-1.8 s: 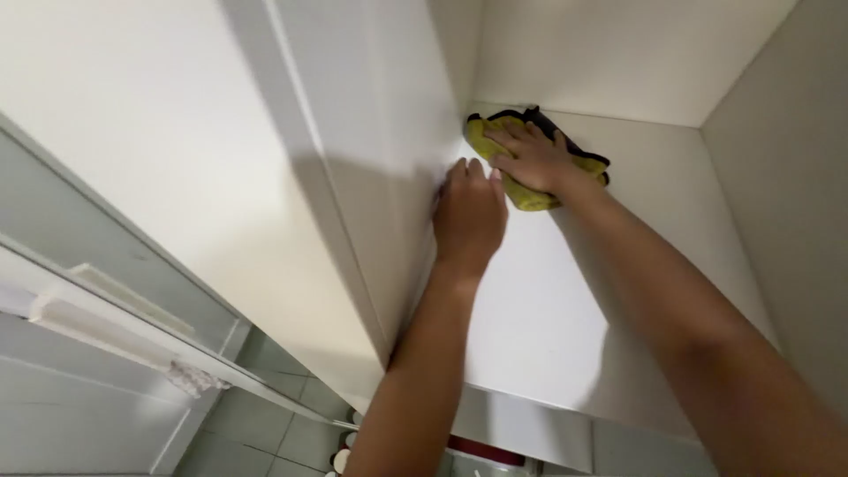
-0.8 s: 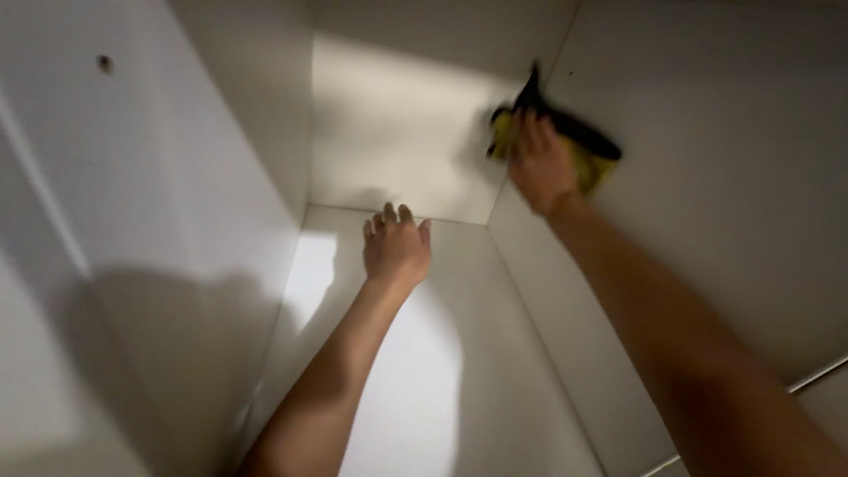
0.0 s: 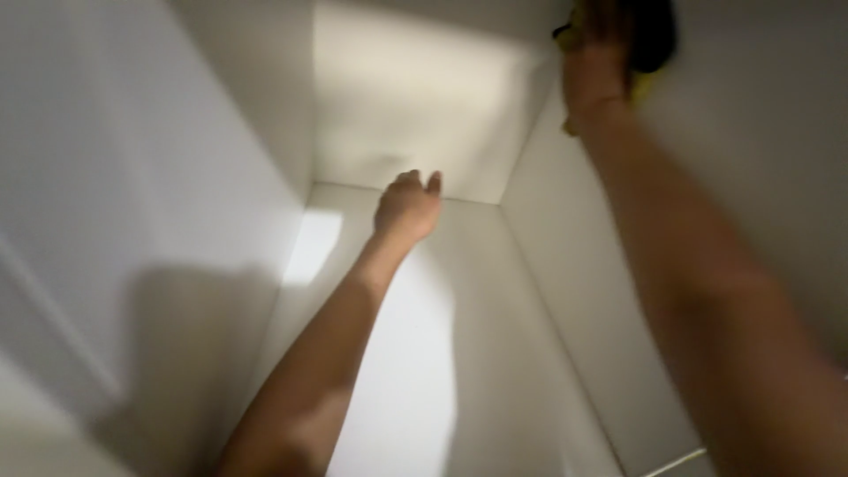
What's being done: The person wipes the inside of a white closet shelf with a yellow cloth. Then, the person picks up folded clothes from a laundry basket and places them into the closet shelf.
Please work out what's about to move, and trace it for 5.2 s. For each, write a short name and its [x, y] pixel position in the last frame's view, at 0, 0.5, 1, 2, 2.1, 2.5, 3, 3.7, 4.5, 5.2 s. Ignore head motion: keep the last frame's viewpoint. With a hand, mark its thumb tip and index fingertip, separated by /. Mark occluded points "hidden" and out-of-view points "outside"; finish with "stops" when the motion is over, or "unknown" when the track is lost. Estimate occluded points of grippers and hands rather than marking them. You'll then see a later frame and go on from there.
yellow cloth with black trim: [616, 46] [532, 143] [561, 167] [592, 138] [689, 47] [561, 223] [716, 95] [708, 116] [749, 176] [691, 299]
left hand: [435, 174]/[418, 183] [426, 158]/[409, 179] [426, 165]/[403, 179] [442, 139]/[413, 188] [444, 140]/[417, 185] [437, 140]/[419, 163] [418, 175]/[398, 188] [406, 203]/[383, 206] [397, 214]/[379, 221] [542, 249]/[509, 248]
right hand: [575, 128]/[578, 26] [519, 157]/[519, 143] [557, 217]/[557, 150] [562, 173]/[565, 147] [595, 138]/[603, 110] [544, 221]/[543, 200] [612, 162]/[616, 137] [645, 151]/[649, 118] [637, 169]/[634, 132] unknown

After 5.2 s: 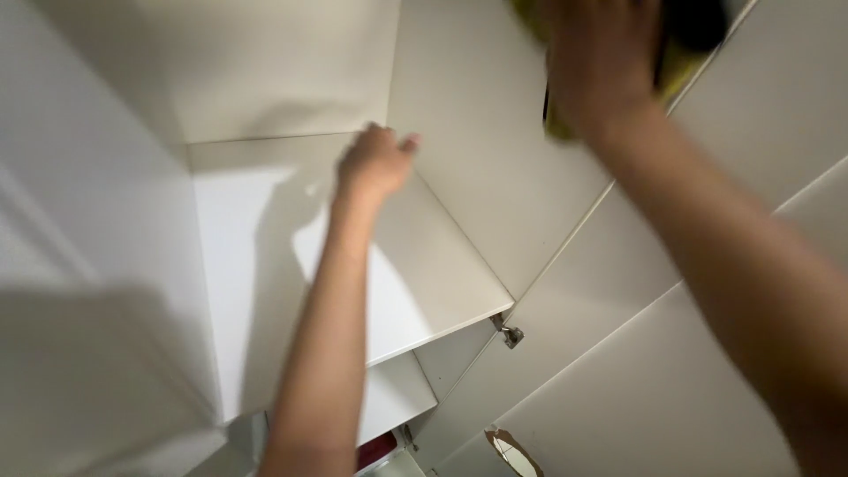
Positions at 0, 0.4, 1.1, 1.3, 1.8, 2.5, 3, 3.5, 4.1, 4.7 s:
yellow cloth with black trim: [546, 155] [534, 211] [524, 240] [485, 236] [459, 266] [420, 211] [431, 230] [360, 289] [324, 244] [301, 202]
left hand: [416, 145]/[390, 152] [447, 210]/[426, 193] [377, 265]/[361, 244] [362, 268]/[344, 246] [319, 290]/[291, 275] [297, 293]/[268, 280] [276, 286]/[246, 274] [268, 272]/[236, 262] [267, 257]/[248, 247] [261, 245]/[237, 244]

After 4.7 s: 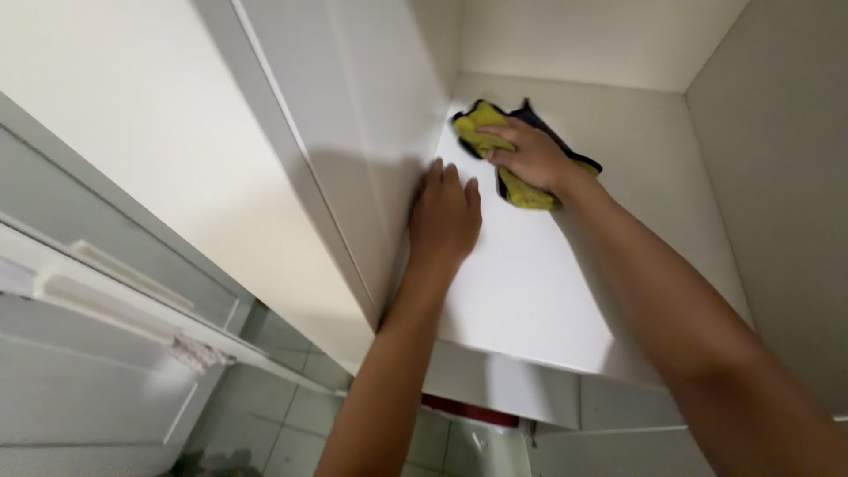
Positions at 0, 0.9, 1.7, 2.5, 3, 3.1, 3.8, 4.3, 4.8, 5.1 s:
yellow cloth with black trim: [521, 154] [495, 128] [496, 175] [619, 322] [646, 188] [646, 179] [535, 225] [540, 433] [709, 291] [689, 203]
left hand: [475, 183]/[453, 172] [463, 171]/[447, 182] [467, 176]/[447, 167] [483, 274]/[467, 241] [479, 237]/[452, 216] [483, 226]/[455, 212] [488, 233]/[454, 197] [490, 294]/[457, 246] [540, 264]/[508, 234] [572, 183]/[541, 189]
right hand: [500, 157]/[494, 131] [474, 128]/[466, 107] [468, 175]/[455, 160] [639, 321]/[605, 292] [621, 169]/[638, 145] [618, 163]/[632, 143] [503, 237]/[484, 213] [522, 444]/[472, 434] [695, 265]/[703, 232] [677, 187]/[677, 169]

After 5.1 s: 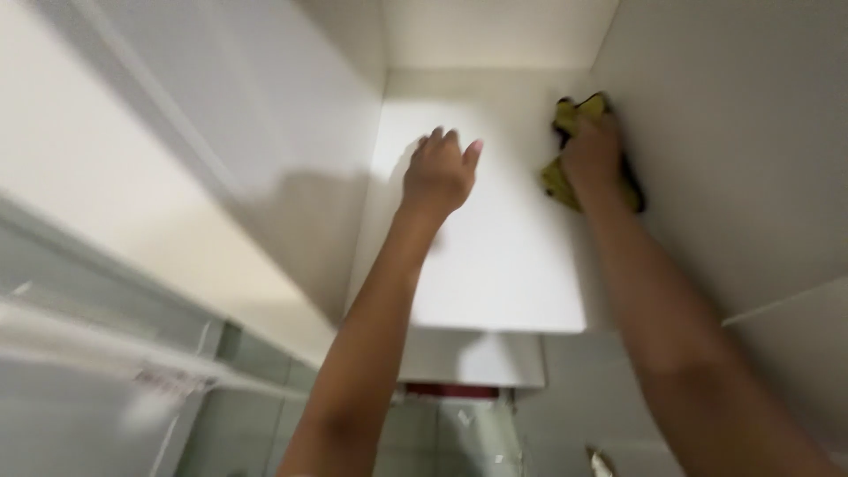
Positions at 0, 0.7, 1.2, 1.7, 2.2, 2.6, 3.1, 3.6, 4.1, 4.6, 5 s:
yellow cloth with black trim: [591, 154] [544, 119] [505, 270] [585, 274] [536, 343] [615, 296] [466, 413] [481, 344] [597, 285] [481, 333] [577, 180]
left hand: [477, 145]/[455, 155] [454, 135]/[431, 134] [445, 204]/[418, 177] [434, 256]/[415, 224] [447, 259]/[429, 226] [415, 255]/[394, 225] [408, 256]/[390, 224] [400, 267]/[386, 233] [390, 266]/[372, 234] [394, 255]/[376, 223] [424, 169]/[402, 167]
right hand: [579, 141]/[578, 126] [524, 119]/[511, 100] [466, 269]/[444, 244] [580, 267]/[563, 233] [512, 338]/[495, 296] [579, 263]/[587, 223] [479, 400]/[411, 384] [448, 350]/[438, 308] [550, 248]/[562, 206] [492, 332]/[440, 305] [573, 158]/[576, 144]

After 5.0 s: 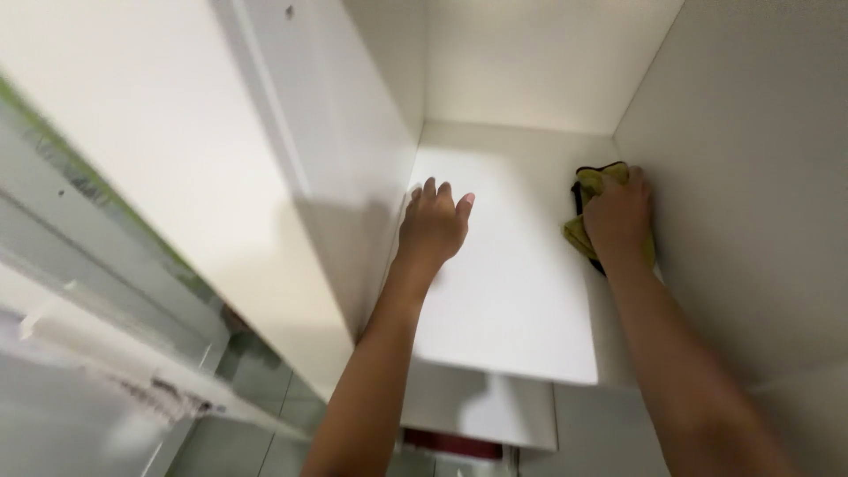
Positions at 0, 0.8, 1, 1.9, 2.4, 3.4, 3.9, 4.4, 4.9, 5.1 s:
yellow cloth with black trim: [608, 215] [497, 122] [456, 128] [486, 343] [576, 210] [608, 222] [571, 128] [503, 184] [519, 335] [599, 273]
left hand: [470, 196]/[448, 193] [454, 148]/[433, 157] [450, 150]/[432, 157] [432, 232]/[414, 213] [435, 241]/[420, 222] [465, 195]/[448, 185] [457, 151]/[439, 151] [459, 177]/[442, 168] [457, 228]/[440, 205] [454, 234]/[439, 213]
right hand: [604, 195]/[607, 182] [469, 112]/[477, 96] [439, 131]/[435, 110] [462, 345]/[419, 318] [547, 199]/[548, 171] [604, 199]/[597, 180] [555, 120]/[543, 101] [477, 189]/[466, 165] [481, 333]/[455, 312] [581, 243]/[579, 216]

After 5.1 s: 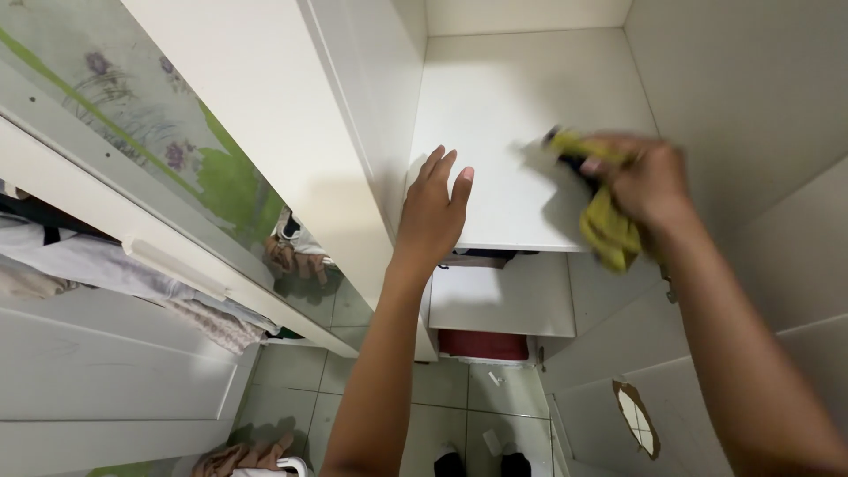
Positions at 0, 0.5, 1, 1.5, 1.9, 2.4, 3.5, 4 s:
yellow cloth with black trim: [600, 196] [584, 205] [623, 200] [621, 113] [592, 36] [490, 52] [649, 145] [541, 220]
left hand: [468, 172]/[453, 155] [469, 177]/[456, 161] [481, 158]/[466, 142] [494, 85]/[473, 89] [489, 72]/[469, 78] [480, 57]/[464, 54] [476, 157]/[457, 140] [481, 162]/[464, 144]
right hand: [584, 171]/[581, 146] [537, 196]/[542, 162] [615, 190]/[597, 150] [613, 93]/[616, 71] [569, 30]/[560, 7] [464, 56]/[449, 36] [641, 127]/[639, 92] [495, 229]/[473, 196]

